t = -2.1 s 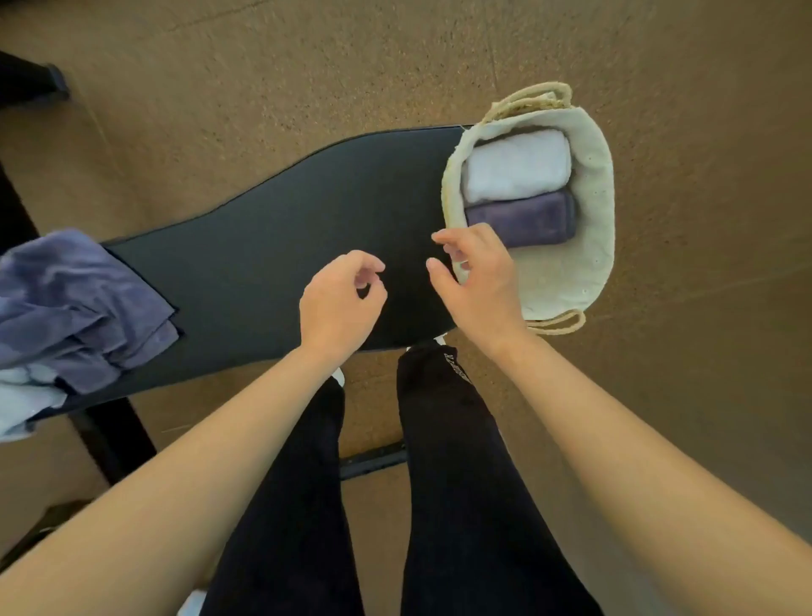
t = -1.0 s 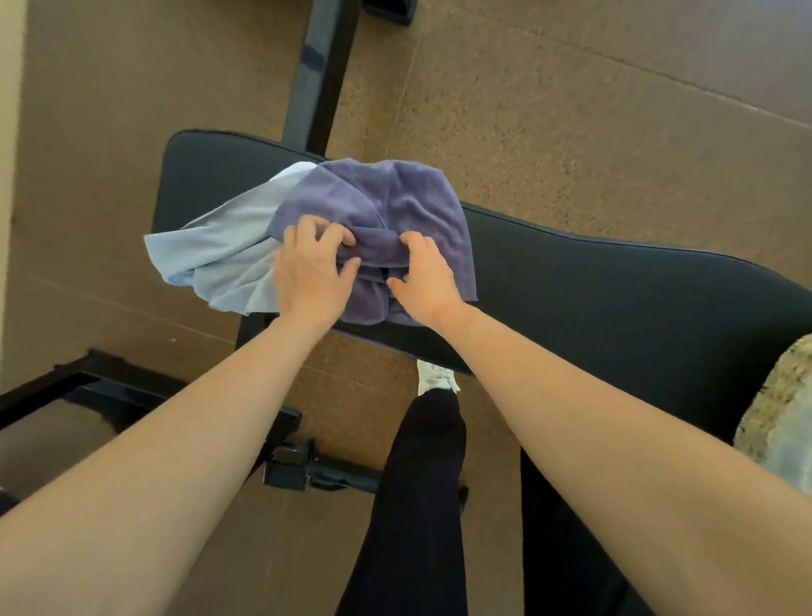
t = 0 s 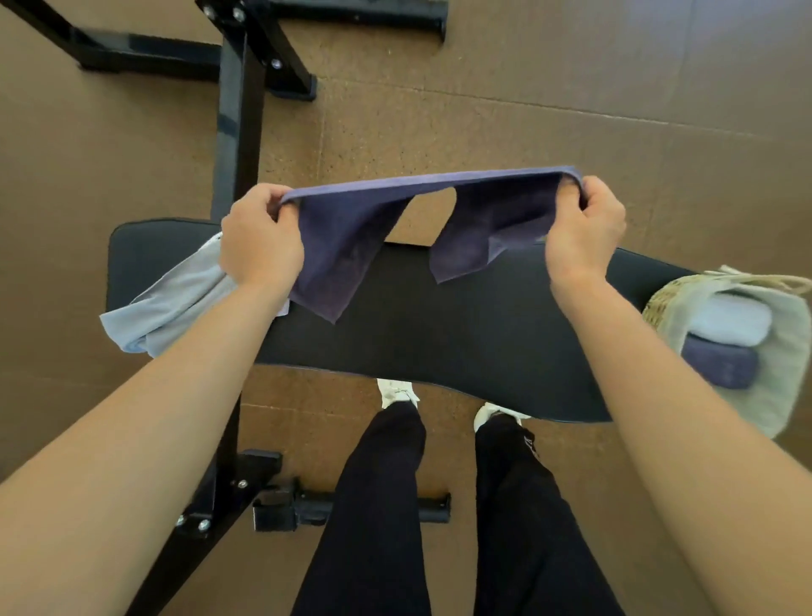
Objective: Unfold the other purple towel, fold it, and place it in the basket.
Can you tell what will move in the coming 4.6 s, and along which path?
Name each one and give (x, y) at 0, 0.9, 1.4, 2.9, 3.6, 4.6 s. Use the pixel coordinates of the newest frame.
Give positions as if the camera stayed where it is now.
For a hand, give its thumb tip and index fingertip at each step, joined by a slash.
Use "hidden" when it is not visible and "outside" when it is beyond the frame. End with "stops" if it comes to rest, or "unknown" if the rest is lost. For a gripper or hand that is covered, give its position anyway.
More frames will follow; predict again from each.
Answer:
purple towel: (425, 187) (480, 295) (466, 317) (494, 321) (532, 326) (533, 314)
left hand: (281, 199)/(293, 193) (371, 342)/(376, 333) (369, 380)/(364, 372) (383, 296)/(386, 274) (521, 293)/(525, 272) (560, 336)/(561, 319)
right hand: (571, 183)/(560, 214) (609, 378)/(611, 372) (577, 413)/(582, 403) (388, 351)/(380, 349) (529, 409)/(525, 402) (617, 405)/(623, 414)

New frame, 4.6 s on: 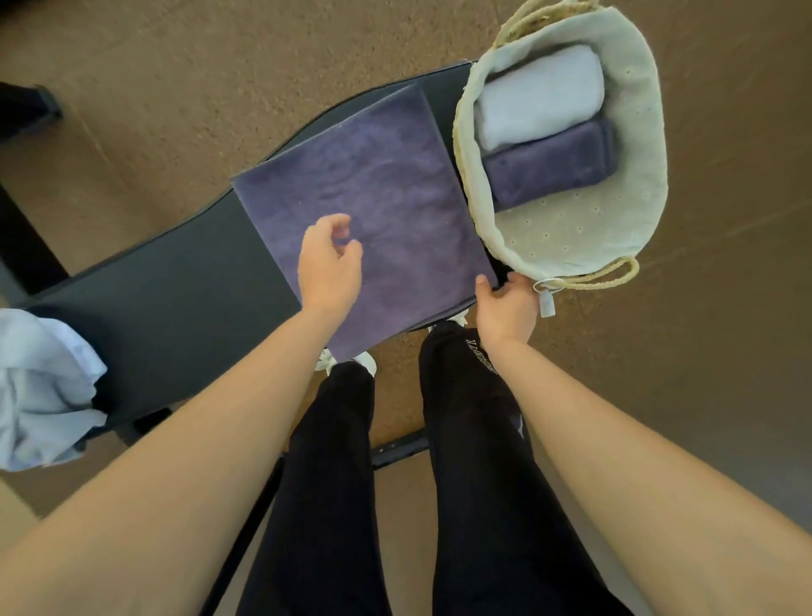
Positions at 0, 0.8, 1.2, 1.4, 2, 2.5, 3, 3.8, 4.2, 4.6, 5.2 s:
purple towel: (370, 218) (368, 254) (347, 236) (347, 226) (352, 211) (330, 260) (337, 284) (380, 276) (362, 267) (356, 259) (364, 274)
left hand: (349, 244)/(347, 221) (314, 356)/(303, 361) (246, 309)/(253, 299) (235, 246)/(244, 236) (274, 246)/(245, 227) (263, 302)/(259, 307) (301, 328)/(283, 284) (385, 312)/(367, 254) (341, 303)/(332, 242) (321, 284)/(318, 263) (340, 300)/(339, 293)
right hand: (478, 275)/(500, 277) (464, 335)/(473, 327) (457, 300)/(449, 287) (443, 254)/(457, 231) (417, 253)/(416, 207) (405, 306)/(386, 263) (360, 289)/(359, 256) (411, 269)/(420, 248) (386, 264)/(383, 241) (383, 256)/(367, 197) (399, 279)/(395, 262)

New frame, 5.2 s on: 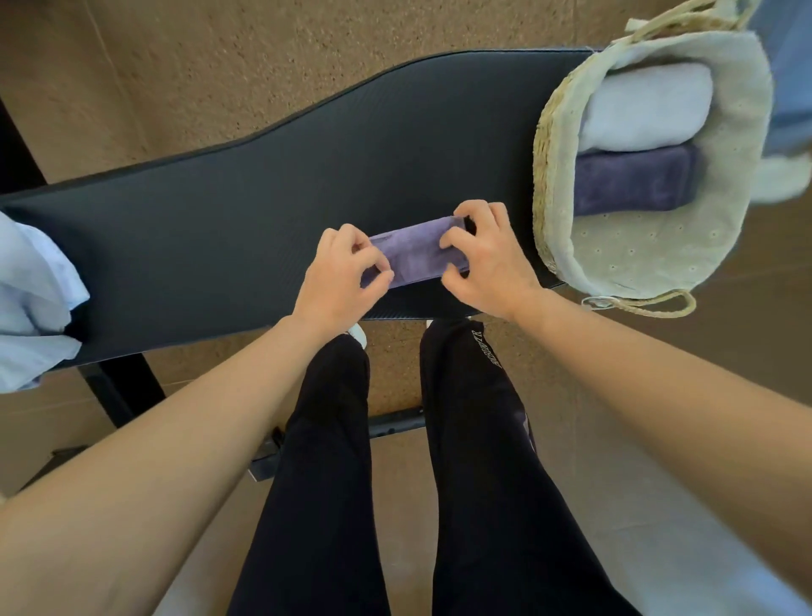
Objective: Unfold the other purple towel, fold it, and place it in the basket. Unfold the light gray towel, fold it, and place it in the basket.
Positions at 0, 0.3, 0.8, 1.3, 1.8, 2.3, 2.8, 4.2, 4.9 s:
purple towel: (415, 251) (424, 270) (753, 301) (806, 242) (750, 238) (752, 229) (735, 233) hidden hidden
light gray towel: (28, 307) (28, 307) (28, 307) (28, 307) (28, 307) (28, 307) (28, 307) outside outside
left hand: (384, 274)/(383, 267) (388, 278)/(376, 254) (557, 284)/(538, 250) (615, 243)/(584, 222) (594, 254)/(575, 213) (578, 254)/(580, 210) (577, 249)/(598, 202) (8, 315)/(5, 312) (22, 312)/(21, 313)
right hand: (449, 265)/(449, 246) (440, 266)/(447, 219) (634, 299)/(649, 248) (685, 240)/(686, 220) (663, 242)/(661, 226) (664, 258)/(661, 236) (646, 248)/(653, 233) (26, 314)/(14, 271) (28, 269)/(42, 272)

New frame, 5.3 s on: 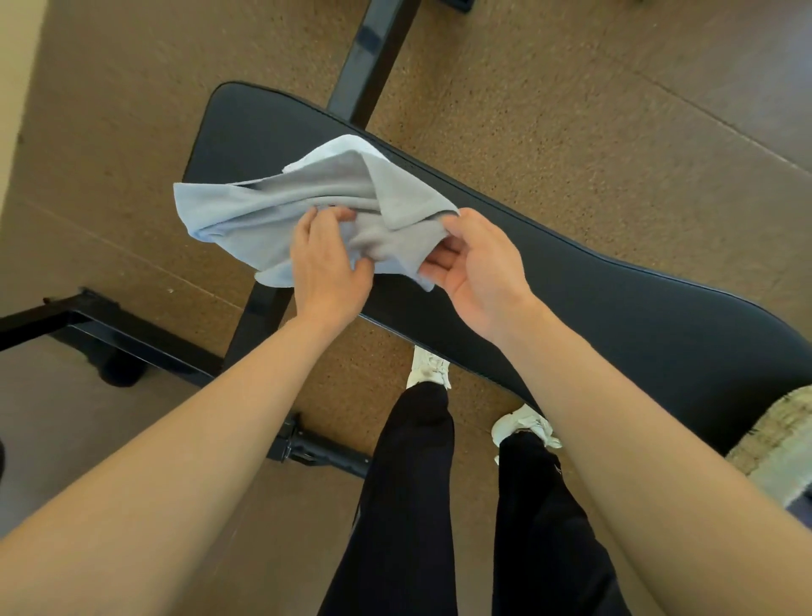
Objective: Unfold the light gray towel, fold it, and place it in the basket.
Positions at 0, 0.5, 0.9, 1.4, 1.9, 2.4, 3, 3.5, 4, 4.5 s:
light gray towel: (324, 210) (402, 256) (419, 277) (406, 283) (460, 326) (724, 371) outside (684, 369) (674, 366) (652, 366)
left hand: (362, 254)/(349, 221) (370, 275)/(366, 257) (356, 235)/(338, 199) (335, 269)/(333, 283) (325, 340)/(319, 344) (475, 274)/(464, 279) (519, 322)/(527, 320) (443, 351)/(441, 359) (480, 390)/(510, 344) (448, 348)/(448, 320)
right hand: (439, 225)/(435, 225) (517, 213)/(506, 223) (515, 261)/(526, 235) (405, 251)/(398, 247) (527, 319)/(531, 330) (787, 323)/(793, 341) outside (667, 462)/(670, 460) (642, 472)/(664, 429) (610, 446)/(625, 421)

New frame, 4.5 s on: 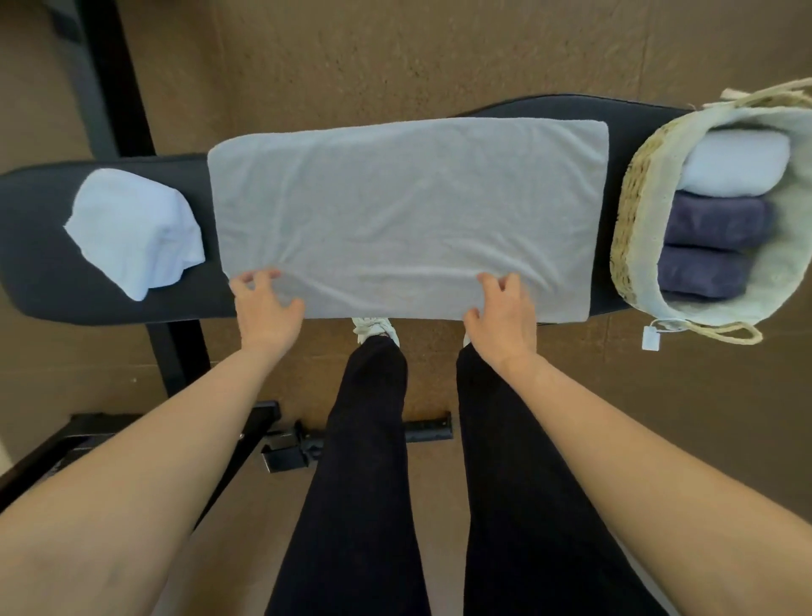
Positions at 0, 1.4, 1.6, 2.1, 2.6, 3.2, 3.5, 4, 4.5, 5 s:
light gray towel: (409, 218) (403, 223) (412, 221) (475, 217) (509, 224) (514, 211) (515, 211) (495, 235) (497, 223) (506, 204)
left hand: (295, 302)/(282, 279) (245, 202)/(244, 177) (240, 176)/(240, 151) (439, 171)/(449, 141) (580, 188)/(586, 154) (523, 229)/(534, 210) (433, 293)/(403, 288) (403, 307)/(391, 309) (380, 246)/(386, 238) (422, 143)/(423, 145)
right hand: (476, 307)/(483, 277) (275, 296)/(274, 285) (301, 298)/(297, 291) (472, 309)/(468, 309) (575, 312)/(564, 336) (594, 306)/(602, 311) (586, 297)/(590, 307) (544, 334)/(547, 334) (572, 313)/(568, 301) (612, 200)/(614, 191)

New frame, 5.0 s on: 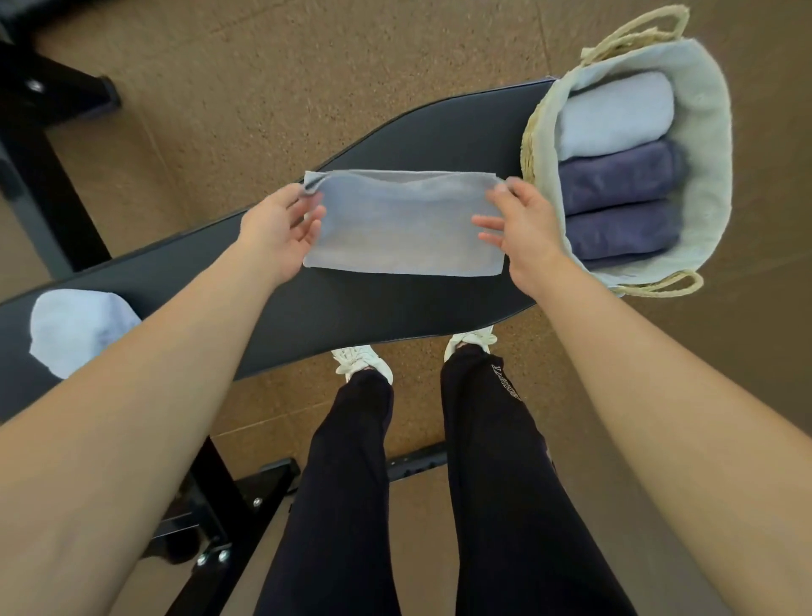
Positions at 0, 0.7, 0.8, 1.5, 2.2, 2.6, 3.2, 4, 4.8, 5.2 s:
light gray towel: (403, 222) (392, 245) (382, 262) (402, 253) (445, 259) (418, 261) (417, 273) (423, 294) (656, 244) (632, 238)
left hand: (303, 191)/(308, 191) (323, 291)/(315, 286) (312, 310)/(303, 300) (400, 308)/(400, 267) (422, 301)/(427, 246) (388, 273)/(364, 216) (359, 281)/(374, 264) (407, 318)/(387, 280) (630, 260)/(618, 222) (609, 247)/(597, 217)
right hand: (500, 190)/(508, 178) (451, 311)/(441, 284) (444, 320)/(434, 296) (401, 253)/(401, 243) (484, 249)/(487, 210) (447, 247)/(450, 239) (459, 253)/(435, 231) (445, 298)/(451, 264) (686, 241)/(680, 204) (655, 232)/(663, 216)

